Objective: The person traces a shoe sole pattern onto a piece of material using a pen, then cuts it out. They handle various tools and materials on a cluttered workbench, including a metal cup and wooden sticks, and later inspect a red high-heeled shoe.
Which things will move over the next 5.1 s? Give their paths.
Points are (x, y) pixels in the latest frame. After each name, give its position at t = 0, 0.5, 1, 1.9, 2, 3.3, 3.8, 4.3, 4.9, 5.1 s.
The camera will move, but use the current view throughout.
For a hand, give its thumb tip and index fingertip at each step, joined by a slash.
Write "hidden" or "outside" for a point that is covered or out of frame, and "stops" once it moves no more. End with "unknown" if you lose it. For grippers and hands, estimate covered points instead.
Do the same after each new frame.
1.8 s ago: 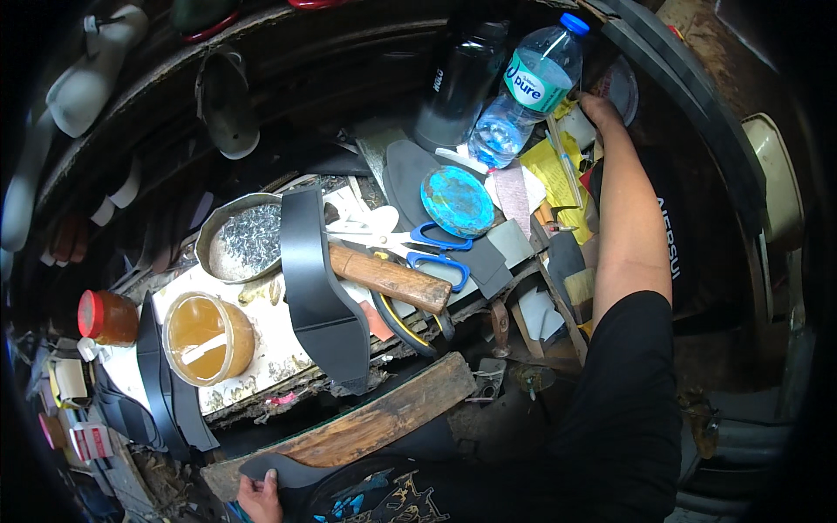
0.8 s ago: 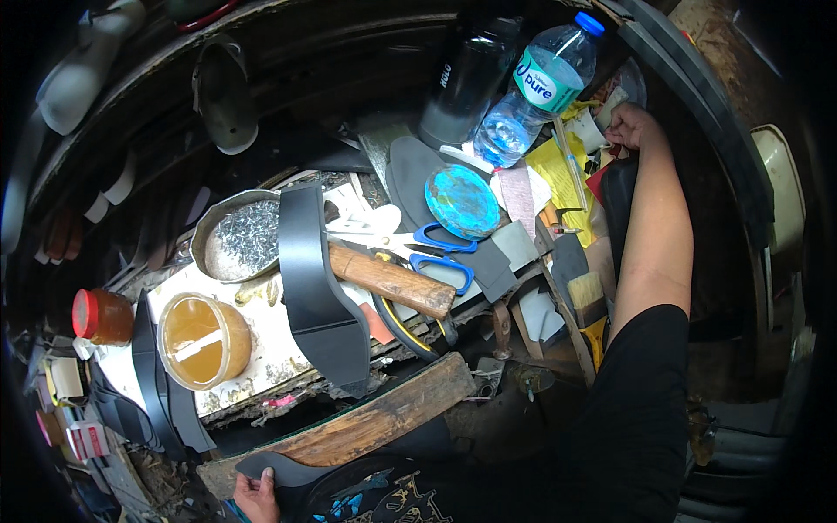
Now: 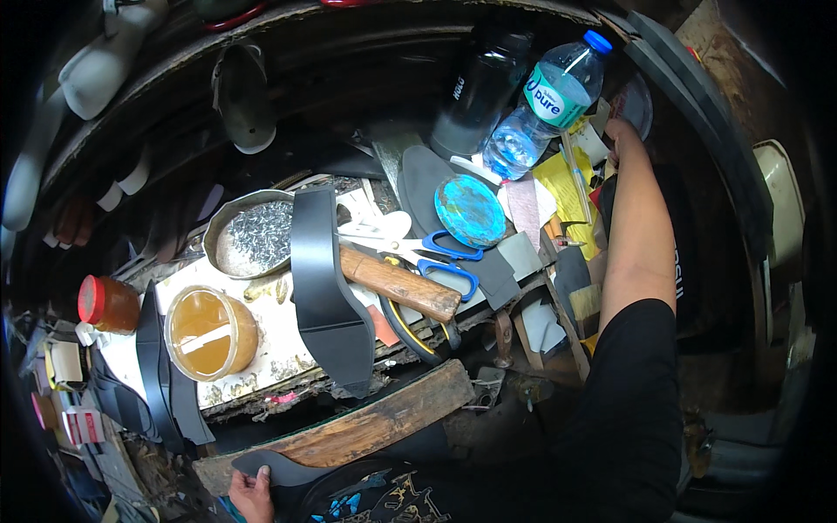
dark gray sole piece: (279, 468) (280, 467) (284, 464) (269, 481) (292, 473) (297, 460) stops
white paper template: hidden hidden (644, 115) (338, 471) (345, 458) (317, 446) (323, 443) (325, 444) stops
glossy black sole strip: (324, 277) (324, 277) (324, 277) (324, 277) (324, 277) (324, 277) (324, 277) (449, 235) (466, 191) (457, 214)
left hand: (261, 471)/(255, 471) (261, 469)/(255, 467) (258, 462)/(254, 461) (239, 490)/(229, 473) (256, 486)/(229, 474) (323, 475)/(312, 467) (329, 473)/(313, 459) stops
right hand: (596, 115)/(602, 121) (621, 102)/(624, 102) (660, 119)/(663, 117) (342, 461)/(339, 455) (346, 451)/(344, 443) (606, 255)/(598, 249) (358, 418)/(337, 379) (550, 264)/(533, 247) (522, 285)/(513, 265) (482, 254)/(479, 209)

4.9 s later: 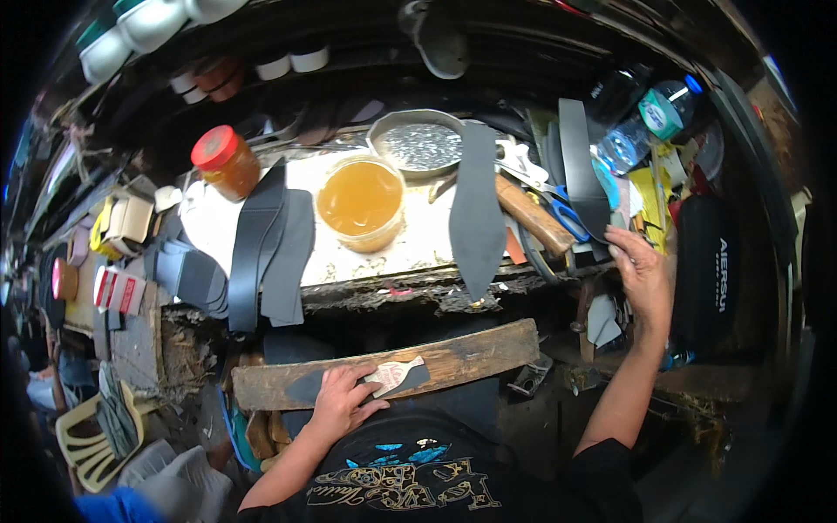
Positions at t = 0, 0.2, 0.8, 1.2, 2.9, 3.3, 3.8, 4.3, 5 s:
round metal tin of nails: (418, 144) (418, 144) (402, 120) (401, 95) hidden hidden hidden hidden hidden
ballpoint pen: hidden hidden hidden hidden hidden (484, 357) (443, 392) stops
left hand: (384, 407)/(376, 388) (387, 404)/(380, 386) (387, 402)/(378, 385) (385, 402)/(379, 386) (377, 396)/(376, 375) (378, 395)/(376, 372) (377, 395)/(374, 372) stops
right hand: (614, 252)/(610, 235) (603, 205)/(607, 171) (414, 141)/(433, 88) (436, 110)/(438, 89) (522, 190)/(509, 158) (456, 355)/(449, 346) (437, 391)/(422, 378) stops

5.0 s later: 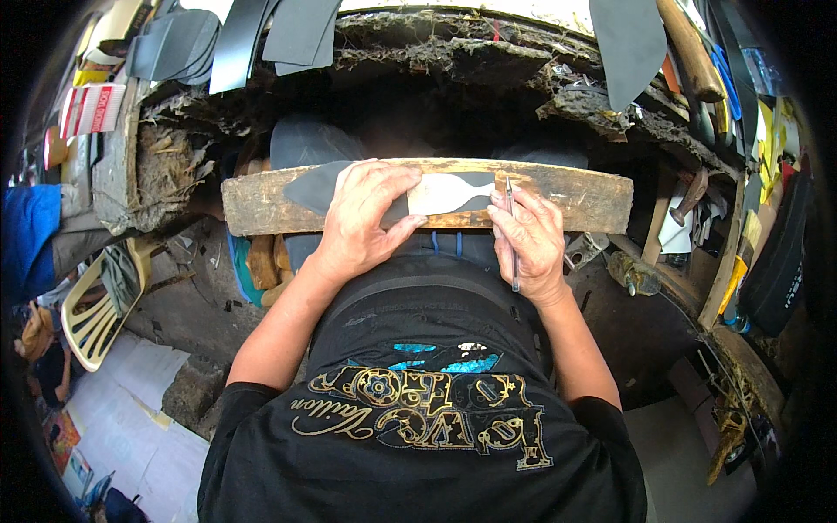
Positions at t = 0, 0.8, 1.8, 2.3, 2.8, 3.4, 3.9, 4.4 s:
dark gray sole piece: (386, 191) (374, 191) (378, 193) (383, 185) (387, 178) (384, 191) (383, 193) (402, 176)
white paper template: (446, 194) (447, 184) (443, 181) (440, 177) (447, 170) (447, 183) (446, 185) (448, 172)
ballpoint pen: (513, 235) (516, 233) (509, 228) (509, 222) (508, 211) (576, 197) (552, 201) (528, 226)
left hand: (417, 217)/(416, 179) (448, 230)/(463, 191) (455, 227)/(469, 185) (466, 217)/(471, 183) (466, 206)/(473, 174) (454, 227)/(477, 184) (452, 229)/(476, 184) (493, 213)/(484, 185)
right hand: (500, 229)/(494, 208) (508, 228)/(495, 206) (501, 220)/(490, 198) (503, 211)/(493, 195) (501, 202)/(489, 190) (542, 182)/(538, 163) (520, 185)/(514, 165) (510, 197)/(505, 173)

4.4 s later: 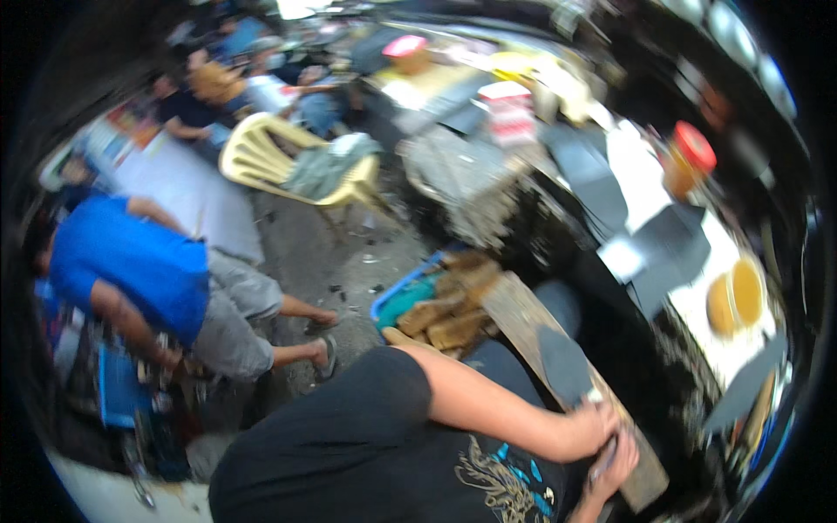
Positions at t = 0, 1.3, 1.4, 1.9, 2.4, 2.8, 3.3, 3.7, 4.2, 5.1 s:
ballpoint pen: (603, 463) (608, 457) (613, 456) (638, 446) (639, 444) (637, 439) (625, 435) (628, 423) (630, 415) (630, 458)
left hand: (591, 441)/(602, 423) (594, 436)/(602, 418) (589, 440)/(601, 420) (573, 434)/(606, 419) (573, 434)/(605, 419) (574, 434)/(600, 417) (573, 431)/(599, 414) stops
right hand: (612, 440)/(621, 426) (619, 442)/(630, 429) (627, 444)/(636, 431) (631, 435)/(630, 433) (631, 434)/(629, 435) (628, 430)/(628, 433) (615, 423)/(620, 425) (619, 412)/(617, 413) (621, 408)/(615, 412) (625, 446)/(624, 445)

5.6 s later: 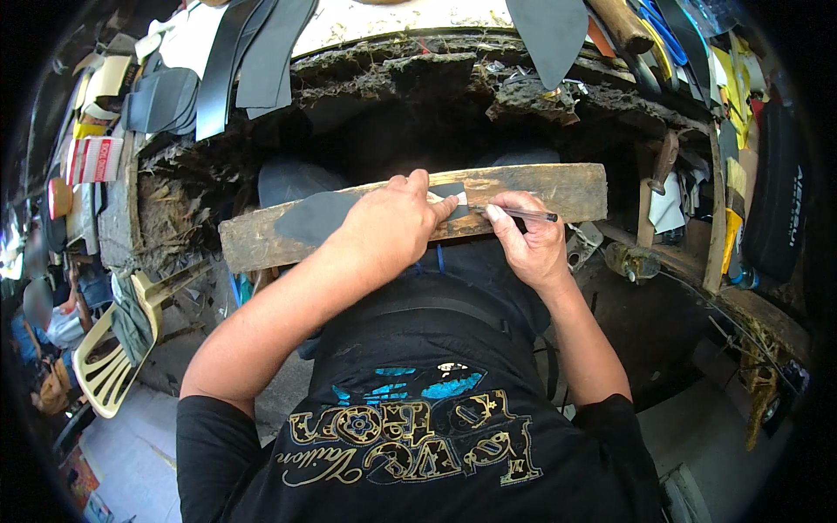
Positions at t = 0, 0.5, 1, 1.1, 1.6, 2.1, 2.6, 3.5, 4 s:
dark gray sole piece: (351, 213) (308, 210) (309, 208) (307, 209) (344, 216) (374, 220) (380, 216) (377, 229) (192, 85)
white paper template: (439, 200) (434, 213) (435, 216) (435, 216) (439, 207) (324, 207) (474, 189) (533, 126) (644, 115)
ballpoint pen: (515, 213) (507, 208) (481, 218) (476, 225) (531, 214) (550, 205) (569, 164) (598, 82) (719, 122)
left hand: (421, 221)/(450, 198) (427, 212)/(450, 197) (429, 209)/(453, 197) (430, 208)/(453, 197) (424, 220)/(433, 195) (336, 237)/(316, 184) (376, 249)/(379, 198) (373, 269)/(365, 199) (277, 72)/(247, 3)
right hand: (490, 212)/(494, 206) (482, 207)/(484, 201) (453, 218)/(458, 215) (447, 225)/(452, 222) (502, 209)/(499, 206) (522, 214)/(516, 205) (527, 202)/(521, 200) (565, 98)/(570, 93) (688, 118)/(679, 114)

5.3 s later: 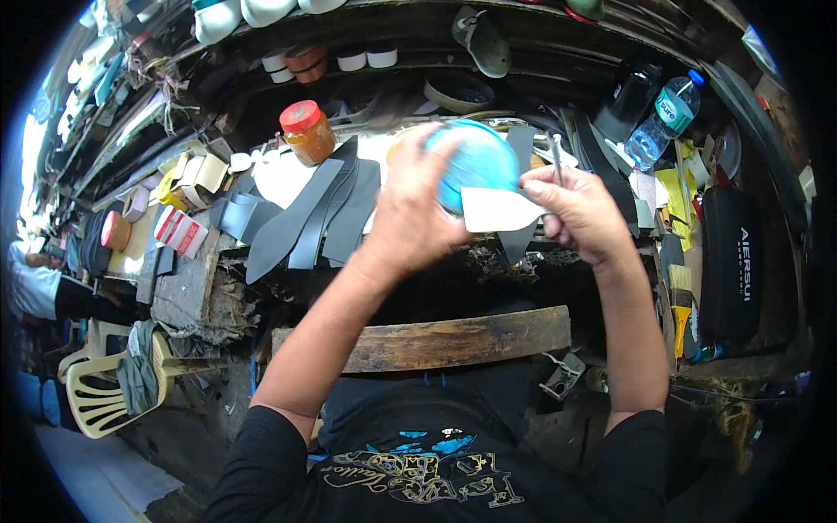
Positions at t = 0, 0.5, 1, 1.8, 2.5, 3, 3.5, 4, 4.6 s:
white paper template: (498, 209) (505, 273) (488, 366) (451, 348) (442, 335) stops
dark gray sole piece: (519, 183) (519, 183) (513, 270) (418, 351) (410, 341) stops
round blue lid: (471, 165) (426, 149) (419, 149) hidden hidden hidden hidden hidden hidden
ballpoint pen: (558, 170) (547, 234) (533, 332) (509, 334) (517, 338) (522, 345) (492, 355) stops
left hand: (475, 217)/(457, 138) (443, 184)/(408, 130) (489, 270)/(500, 257) (435, 372)/(439, 352) (426, 352)/(425, 308) stops
right hand: (530, 191)/(527, 193) (524, 242)/(527, 249) (515, 337)/(516, 336) (494, 342)/(498, 344) (514, 323)/(499, 341) (509, 342)/(506, 332) (491, 360)/(480, 342) stops

